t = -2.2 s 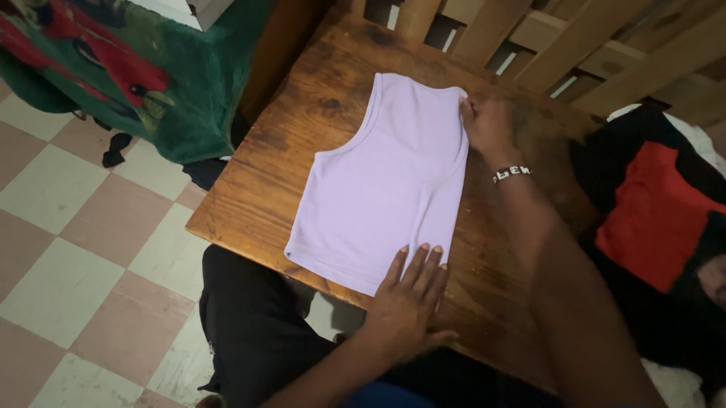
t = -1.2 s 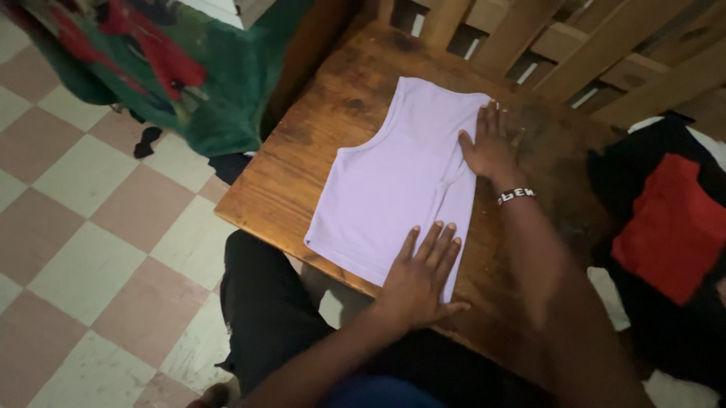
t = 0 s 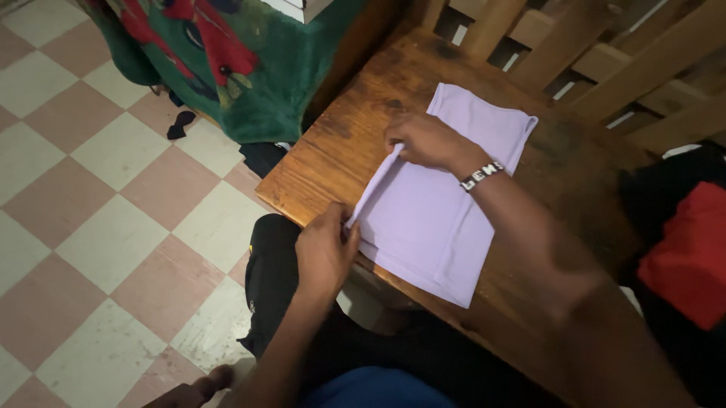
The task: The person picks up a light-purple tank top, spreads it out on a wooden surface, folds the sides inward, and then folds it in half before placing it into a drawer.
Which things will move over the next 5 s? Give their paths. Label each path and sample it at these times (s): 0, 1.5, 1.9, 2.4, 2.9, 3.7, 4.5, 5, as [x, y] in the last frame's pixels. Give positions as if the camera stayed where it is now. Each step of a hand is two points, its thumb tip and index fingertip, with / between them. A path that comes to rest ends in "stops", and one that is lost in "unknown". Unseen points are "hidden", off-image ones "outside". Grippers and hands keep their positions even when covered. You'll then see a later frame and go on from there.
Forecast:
light-purple tank top: [440, 198] [451, 202] [452, 201] [453, 204] [455, 199] [454, 196] [466, 203] [453, 197]
left hand: [357, 225]/[347, 216] [452, 181]/[419, 144] [458, 185]/[427, 141] [454, 153]/[433, 125] [461, 158]/[443, 122] [457, 167]/[439, 123] [423, 273]/[412, 244] [410, 259]/[407, 249]
right hand: [404, 154]/[397, 151] [429, 95]/[445, 89] [442, 89]/[445, 91] [456, 93]/[463, 92] [463, 93]/[467, 79] [438, 108]/[461, 80] [465, 206]/[469, 194] [451, 96]/[461, 115]

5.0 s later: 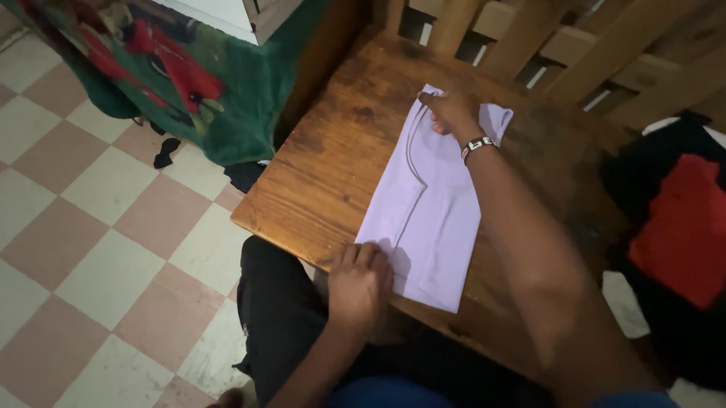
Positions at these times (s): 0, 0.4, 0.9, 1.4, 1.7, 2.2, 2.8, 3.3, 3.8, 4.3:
light-purple tank top: [431, 201] [431, 197] [433, 194] [434, 191] [436, 198] [437, 202] [441, 195] [441, 198] [441, 199] [448, 193]
left hand: [390, 270]/[386, 261] [384, 266]/[382, 253] [386, 264]/[386, 256] [411, 251]/[400, 237] [435, 202]/[421, 183] [421, 187]/[421, 176] [437, 195]/[440, 170] [442, 201]/[445, 180] [440, 206]/[446, 178] [426, 246]/[428, 203]
right hand: [421, 97]/[433, 115] [424, 90]/[436, 96] [429, 85]/[433, 91] [445, 115]/[428, 99] [443, 106]/[426, 94] [438, 98]/[430, 92] [454, 99]/[442, 95] [460, 104]/[447, 98] [459, 106]/[451, 102] [477, 108]/[457, 96]

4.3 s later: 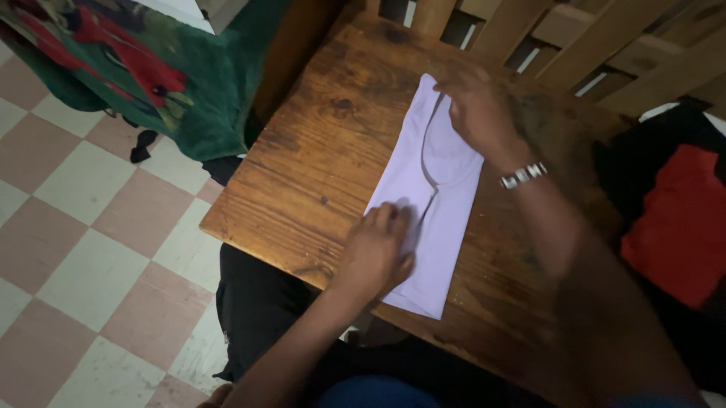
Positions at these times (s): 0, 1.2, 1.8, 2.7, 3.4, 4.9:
left hand: [405, 256]/[406, 210] [405, 293]/[397, 280] [419, 284]/[410, 276] [400, 288]/[392, 255] [395, 286]/[384, 285] [392, 279]/[377, 283]
right hand: [460, 102]/[438, 89] [449, 191]/[454, 182] [444, 207]/[445, 196] [421, 199]/[423, 182] [415, 212]/[415, 201] [468, 105]/[484, 104]

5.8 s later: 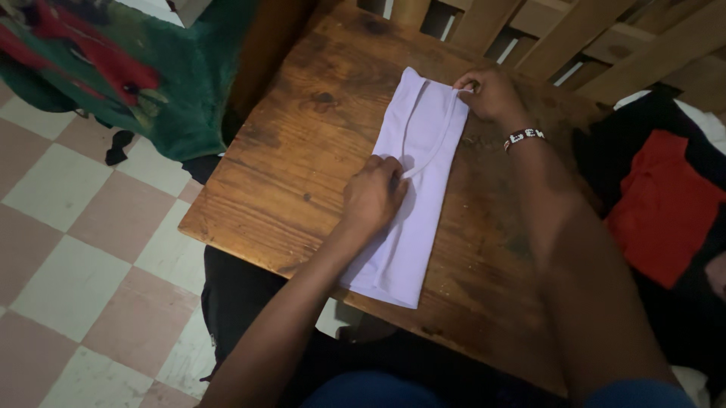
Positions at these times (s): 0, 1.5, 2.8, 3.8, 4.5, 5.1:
left hand: [406, 182]/[397, 174] [414, 194]/[404, 179] [378, 279]/[359, 294] [420, 206]/[412, 188] [455, 252]/[427, 190] [390, 125]/[391, 92]
right hand: [458, 98]/[457, 90] [409, 180]/[405, 176] [412, 188]/[419, 165] [428, 298]/[430, 277] [412, 125]/[433, 91] [421, 141]/[429, 107]

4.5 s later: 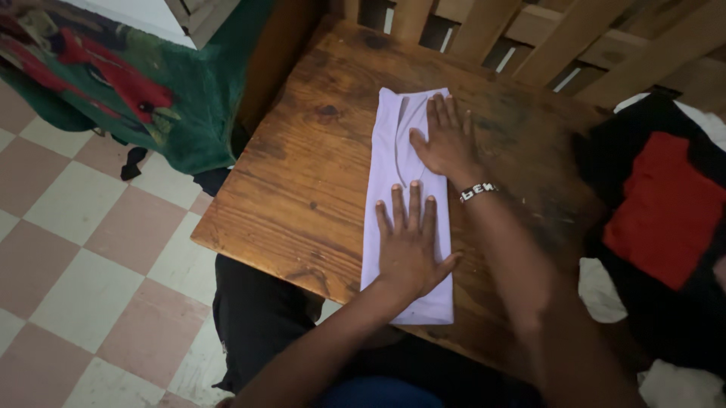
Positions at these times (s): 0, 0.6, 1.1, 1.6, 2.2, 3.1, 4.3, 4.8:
light-purple tank top: [408, 206] [409, 204] [409, 204] [409, 204] [409, 204] [412, 229] [412, 195] [407, 195]
left hand: [459, 254]/[430, 194] [393, 133]/[394, 102] [404, 134]/[389, 96] [402, 241]/[411, 204] [391, 358]/[411, 322] [407, 371]/[419, 346] [390, 164]/[394, 163] [388, 171]/[376, 144]
right hand: [414, 132]/[434, 100] [424, 148]/[431, 115] [413, 142]/[426, 108] [440, 244]/[441, 203] [418, 370]/[417, 322] [441, 361]/[423, 332] [438, 160]/[434, 151] [438, 165]/[452, 134]

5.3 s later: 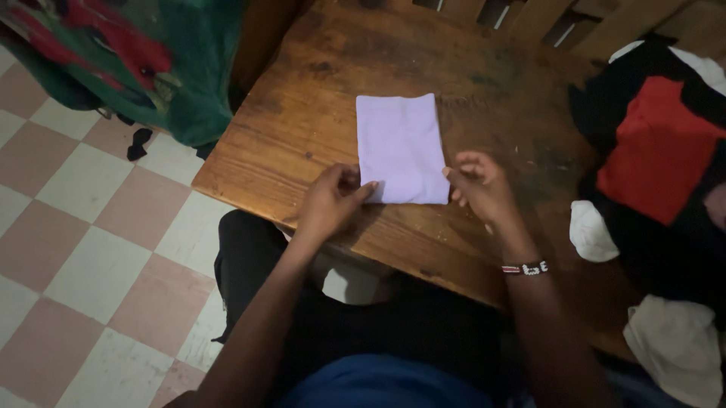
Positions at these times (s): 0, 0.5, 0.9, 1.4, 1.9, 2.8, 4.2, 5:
light-purple tank top: [400, 151] [402, 164] [406, 172] [410, 178] [410, 178] [414, 179] [387, 166] [370, 172]
left hand: [374, 185]/[358, 176] [364, 217]/[355, 217] [394, 220]/[384, 189] [430, 200]/[429, 166] [448, 221]/[409, 152] [395, 147]/[399, 129] [398, 209]/[394, 177] [383, 199]/[356, 160]
right hand: [448, 173]/[455, 159] [444, 208]/[450, 207] [441, 223]/[452, 225] [441, 179]/[444, 157] [408, 152]/[430, 115] [436, 144]/[438, 137] [424, 158]/[422, 134] [392, 195]/[402, 165]

